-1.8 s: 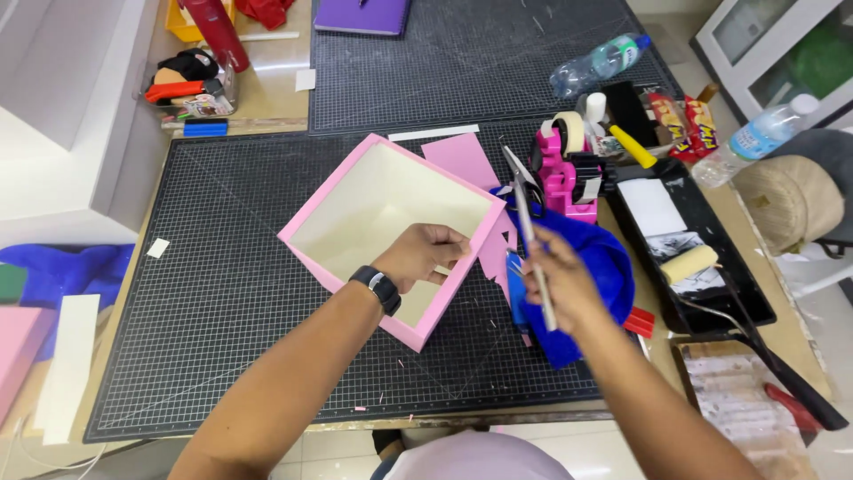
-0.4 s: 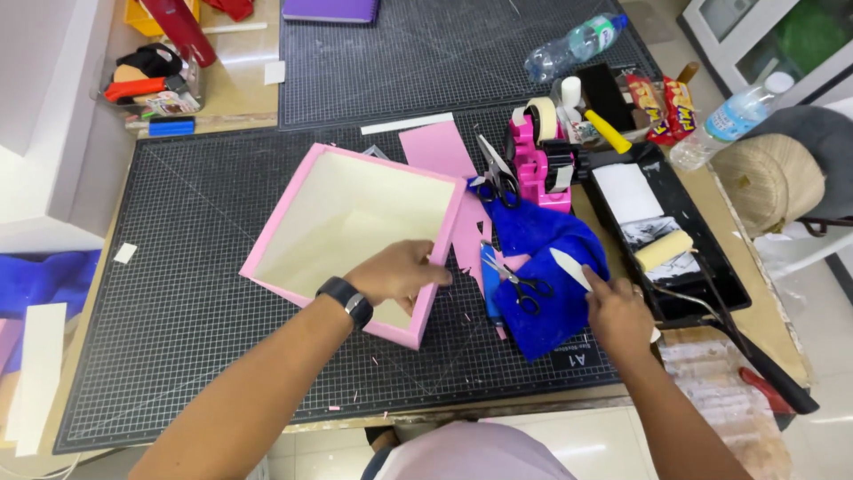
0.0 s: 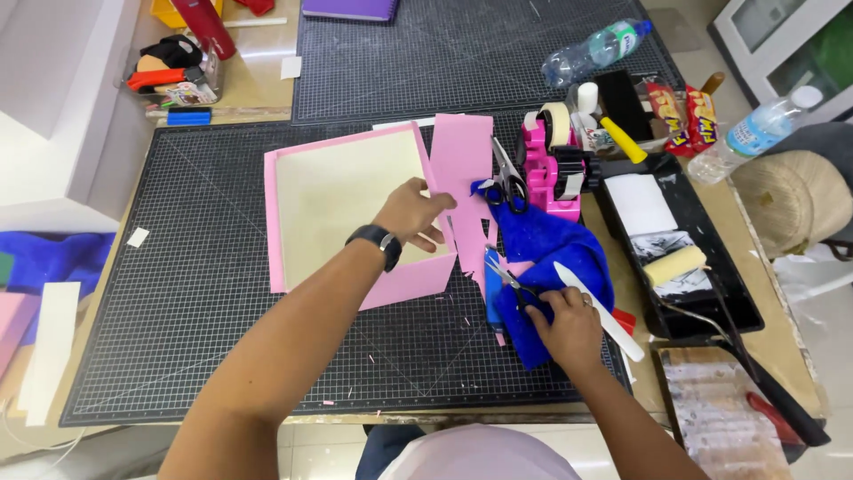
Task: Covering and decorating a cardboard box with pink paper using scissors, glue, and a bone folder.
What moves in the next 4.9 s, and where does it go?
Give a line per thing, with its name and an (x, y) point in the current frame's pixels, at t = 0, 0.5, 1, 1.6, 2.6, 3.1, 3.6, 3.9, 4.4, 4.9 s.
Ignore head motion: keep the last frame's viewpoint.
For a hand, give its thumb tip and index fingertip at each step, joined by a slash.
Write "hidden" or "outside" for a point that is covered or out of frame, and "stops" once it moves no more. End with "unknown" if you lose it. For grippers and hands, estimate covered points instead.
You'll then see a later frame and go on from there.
pink paper-covered cardboard box: (360, 216) (306, 181) (319, 208) (322, 201) stops
small black-handled scissors: (517, 287) (510, 283) (420, 286) (382, 274) (382, 265) (385, 263) (418, 247) (425, 199) (430, 201) (449, 215)
left hand: (457, 207)/(432, 191) (278, 153)/(275, 141) (364, 233)/(356, 216) (374, 229)/(378, 211) (377, 233)/(380, 213) (376, 232)/(382, 215) (380, 235)/(381, 214) (386, 240)/(378, 215) (387, 236)/(379, 211) (383, 237)/(384, 215)
right hand: (530, 310)/(544, 300) (532, 311)/(545, 295) (444, 320)/(447, 331) (413, 316)/(415, 331) (425, 312)/(431, 338) (427, 309)/(435, 338) (436, 295)/(444, 294) (432, 240)/(461, 233) (421, 235)/(456, 223) (437, 246)/(463, 232)

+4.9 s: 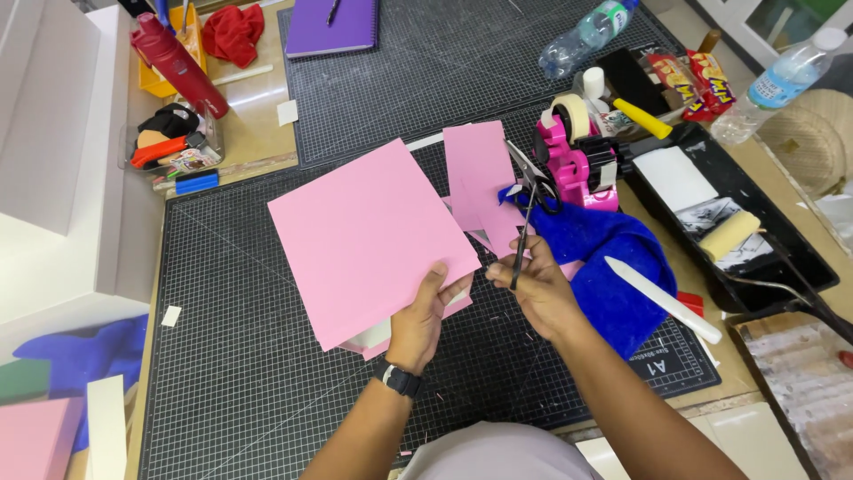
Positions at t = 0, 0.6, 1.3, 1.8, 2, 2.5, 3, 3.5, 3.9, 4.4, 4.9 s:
pink paper-covered cardboard box: (373, 247) (364, 253) (379, 256) (377, 256) (376, 255) (375, 253) (377, 250) (374, 252) (376, 250) (354, 242) (421, 338)
small black-handled scissors: (522, 237) (464, 370) (457, 390) (459, 384) (458, 382) (461, 379) (460, 379) (486, 374) (551, 329) (602, 314) hidden
left hand: (444, 269)/(435, 246) (331, 374)/(313, 332) (397, 360)/(387, 335) (395, 360)/(386, 340) (395, 359)/(386, 338) (394, 358)/(387, 337) (396, 356)/(388, 337) (390, 360)/(388, 343) (395, 377)/(359, 350) (277, 255)/(253, 219) (399, 231)/(398, 222)
right hand: (494, 266)/(516, 245) (469, 405)/(480, 400) (465, 417)/(481, 429) (468, 411)/(490, 415) (470, 410)/(492, 412) (474, 409)/(492, 411) (476, 406)/(499, 410) (508, 405)/(545, 373) (552, 353)/(579, 367) (615, 344)/(608, 335) (538, 296)/(524, 276)

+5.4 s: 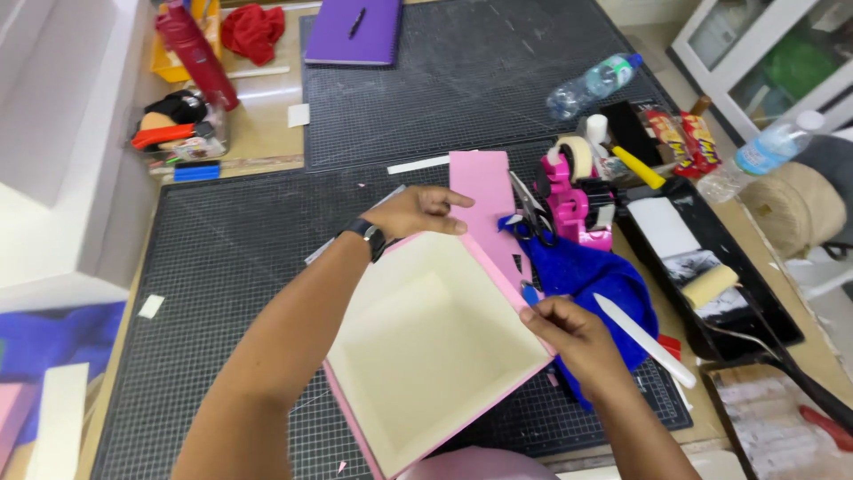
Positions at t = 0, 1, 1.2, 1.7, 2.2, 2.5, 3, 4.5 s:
pink paper-covered cardboard box: (433, 349) (455, 302) (457, 297) (463, 297) (457, 302) (452, 307) (443, 330) (443, 336)
long thin glue brush: hidden hidden hidden (762, 254) (703, 231) (734, 247) (742, 252) (645, 287)
left hand: (462, 231)/(472, 206) (473, 220)/(488, 208) (473, 219)/(487, 205) (478, 217)/(491, 201) (477, 219)/(489, 203) (473, 213)/(486, 201) (467, 211)/(482, 201) (450, 174)/(477, 199)
right hand: (525, 315)/(533, 330) (778, 322)/(794, 316) (807, 331)/(800, 326) (770, 254)/(765, 244) (692, 225)/(685, 233) (704, 238)/(703, 250) (725, 246)/(714, 259) (600, 291)/(582, 297)

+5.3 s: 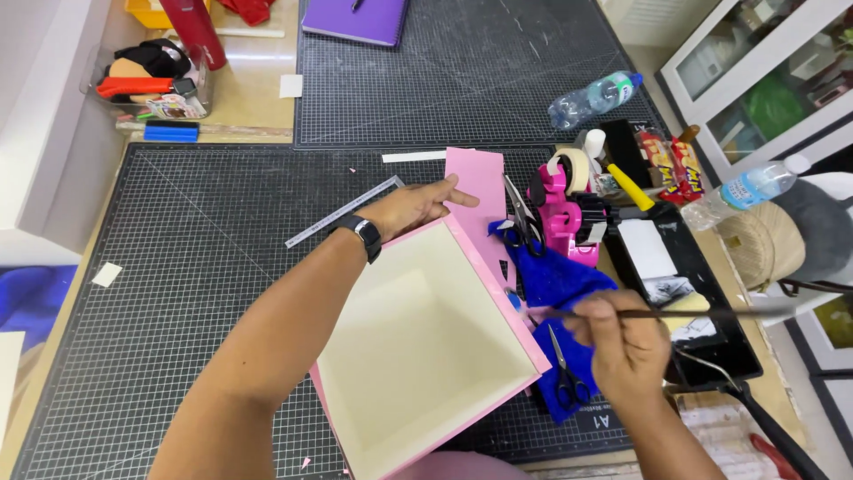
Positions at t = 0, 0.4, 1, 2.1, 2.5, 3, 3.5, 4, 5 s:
long thin glue brush: (656, 313) (639, 321) (645, 328) (634, 287) (637, 294) (636, 296) (630, 287) (621, 252) (526, 213)
right hand: (595, 304)/(579, 312) (582, 309)/(567, 311) (598, 329)/(585, 342) (604, 288)/(587, 320) (611, 291)/(593, 320) (612, 297)/(593, 320) (608, 284)/(591, 307) (591, 252)/(573, 278) (507, 222)/(509, 245)

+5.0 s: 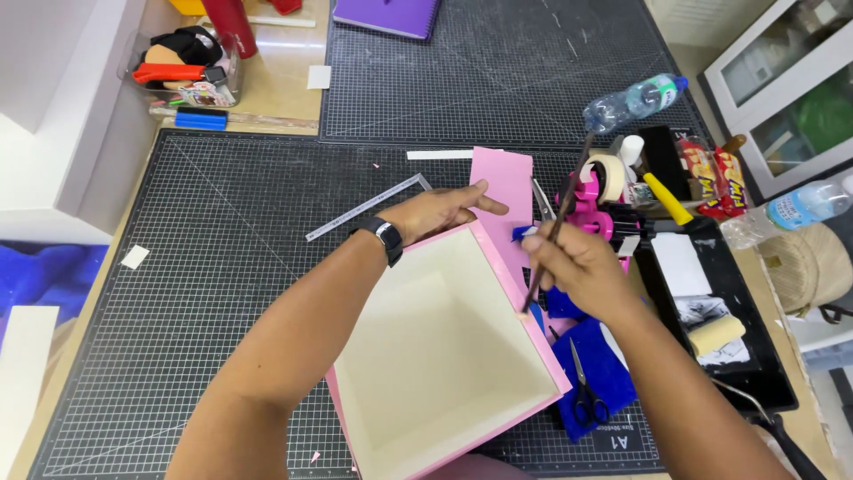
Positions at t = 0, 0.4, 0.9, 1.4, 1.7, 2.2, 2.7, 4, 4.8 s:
long thin glue brush: (557, 224) (555, 203) (589, 252) (571, 208) (573, 214) (565, 211) (539, 164) (549, 132) (549, 166)
left hand: (479, 182)/(497, 207) (480, 180)/(499, 205) (480, 181)/(497, 205) (477, 181)/(494, 205) (477, 178)/(492, 203) (477, 177)/(492, 203) (479, 173)/(494, 200) (469, 168)/(473, 185) (471, 171)/(476, 188)
right hand: (536, 232)/(536, 257) (530, 206)/(525, 223) (535, 251)/(528, 264) (551, 202)/(545, 232) (525, 208)/(517, 222) (529, 216)/(524, 239) (518, 166)/(518, 191) (507, 140)/(507, 166) (522, 162)/(518, 188)

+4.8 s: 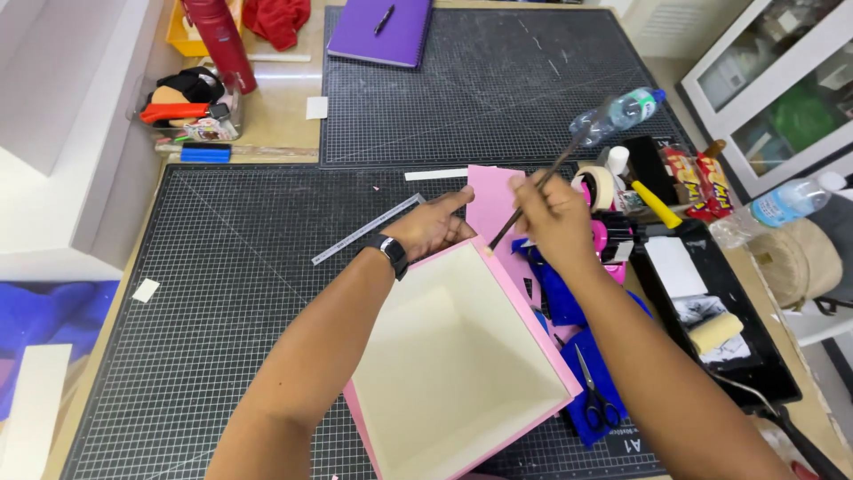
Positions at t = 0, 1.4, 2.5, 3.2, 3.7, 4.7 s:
pink paper-covered cardboard box: (456, 365) (444, 360) (444, 360) (444, 360) (374, 345) (391, 365)
white bone folder: (632, 367) (632, 367) (626, 365) (593, 336) (512, 289) (551, 349)
long thin glue brush: (544, 180) outside hidden hidden hidden hidden
left hand: (470, 189)/(475, 204) (485, 211)/(497, 217) (676, 471)/(683, 430) (530, 298)/(437, 240) (483, 327)/(418, 264) (529, 433)/(422, 324)
right hand: (517, 177)/(516, 202) (851, 315)/(829, 330) (623, 376)/(631, 358) (594, 354)/(593, 326) (508, 302)/(497, 278) (559, 373)/(545, 334)

